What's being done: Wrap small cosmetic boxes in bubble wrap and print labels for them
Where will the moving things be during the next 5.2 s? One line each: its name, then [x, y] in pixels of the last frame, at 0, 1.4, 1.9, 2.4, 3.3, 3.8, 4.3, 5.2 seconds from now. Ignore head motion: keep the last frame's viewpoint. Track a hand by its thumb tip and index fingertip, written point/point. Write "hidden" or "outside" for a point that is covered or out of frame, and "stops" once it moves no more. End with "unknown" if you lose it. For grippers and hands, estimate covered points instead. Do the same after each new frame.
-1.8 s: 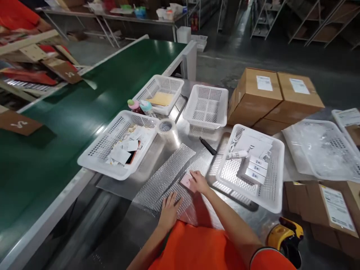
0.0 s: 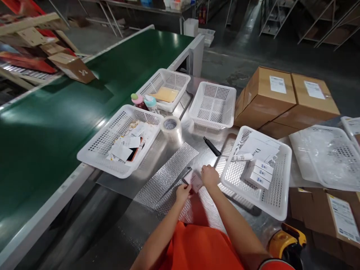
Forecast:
small pink cosmetic box: [193, 180] [187, 184] [179, 187] [173, 192] [185, 182] [179, 188] [178, 190] [188, 199]
long bubble wrap sheet: [173, 189] [169, 194] [163, 197] [147, 209] [146, 216] [143, 219] [142, 224] [160, 203]
left hand: [193, 182]/[190, 189] [185, 188]/[183, 192] [182, 187]/[182, 190] [171, 197]/[173, 197] [176, 203]/[175, 189] [173, 203]/[174, 192] [176, 202]/[176, 191] [177, 211]/[175, 195]
right hand: [203, 170]/[201, 172] [188, 188]/[192, 179] [183, 193]/[184, 187] [174, 201]/[172, 194] [190, 187]/[189, 176] [178, 200]/[173, 193] [179, 197]/[175, 186] [197, 204]/[199, 190]

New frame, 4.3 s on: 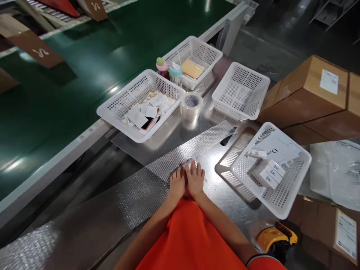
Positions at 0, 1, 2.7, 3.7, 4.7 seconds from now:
small pink cosmetic box: [188, 168] [196, 176] [191, 166] [207, 158] [207, 158]
long bubble wrap sheet: [151, 187] [158, 170] [151, 192] [141, 209] [149, 205]
black utility knife: [228, 137] hidden [201, 162] [207, 145] [169, 172]
left hand: [182, 178]/[184, 169] [181, 186]/[182, 172] [193, 174]/[191, 174] [157, 181]/[152, 172] [162, 176]/[159, 165]
right hand: [187, 174]/[185, 164] [204, 185]/[208, 173] [200, 170]/[200, 167] [206, 150]/[204, 144] [170, 175]/[176, 170]

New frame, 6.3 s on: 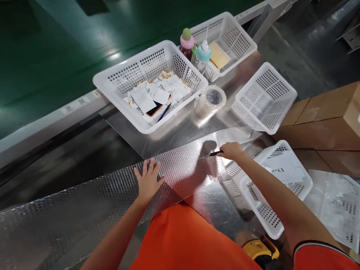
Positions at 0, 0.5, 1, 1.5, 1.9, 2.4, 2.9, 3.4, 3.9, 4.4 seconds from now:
small pink cosmetic box: [217, 168] [217, 168] [217, 168] [217, 168] [214, 160] [212, 160] [212, 162] [214, 169] stops
long bubble wrap sheet: [141, 191] [141, 191] [141, 191] [160, 179] [170, 176] [174, 178] [164, 186] [166, 184] [161, 192] [161, 192]
black utility knife: [218, 153] [218, 154] [228, 148] [236, 151] [238, 154] [238, 154] [238, 154] [238, 154] [221, 162] [199, 171]
left hand: [163, 175]/[158, 163] [162, 174]/[159, 162] [193, 183]/[199, 170] [197, 155]/[195, 142] [193, 147]/[193, 147] [190, 133]/[186, 134] [192, 184]/[196, 179] [186, 188]/[192, 178] [187, 181]/[195, 169] [185, 183]/[194, 170]
right hand: [217, 154]/[223, 153] [217, 154]/[222, 154] [229, 149]/[232, 149] [242, 157]/[243, 154] [211, 164]/[220, 156] [211, 165]/[220, 156] [210, 165]/[220, 156] [237, 156]/[240, 151] [223, 168]/[219, 164] [203, 176]/[200, 175]

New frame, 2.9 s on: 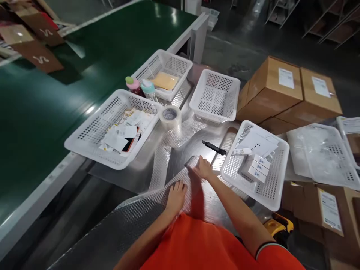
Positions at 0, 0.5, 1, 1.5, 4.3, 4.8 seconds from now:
small pink cosmetic box: [193, 164] [197, 169] [197, 169] [197, 169] [203, 181] [203, 199]
long bubble wrap sheet: [160, 206] [161, 205] [152, 212] [152, 212] hidden hidden
black utility knife: [215, 148] [214, 147] [199, 161] [186, 178] [240, 214] [240, 214]
left hand: [183, 193]/[187, 187] [179, 199]/[183, 187] [179, 193]/[182, 178] [178, 195]/[182, 179] [200, 187]/[204, 185] [209, 202]/[207, 190]
right hand: [193, 168]/[200, 156] [213, 150]/[215, 144] [200, 166]/[198, 164] [190, 181]/[189, 181] [203, 177]/[201, 185] [208, 192]/[206, 199]

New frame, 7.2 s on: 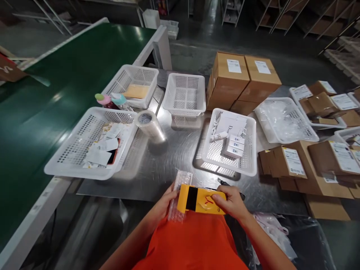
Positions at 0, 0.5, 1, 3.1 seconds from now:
small pink cosmetic box: [179, 195] [171, 198] hidden [170, 187]
yellow tape dispenser: [202, 200] [213, 198] [210, 191] [232, 191]
left hand: [183, 191]/[183, 182] [166, 194]/[174, 188] unknown
right hand: [211, 194]/[221, 203] [224, 190]/[231, 196] [219, 185]/[223, 190] [237, 187]/[247, 199]

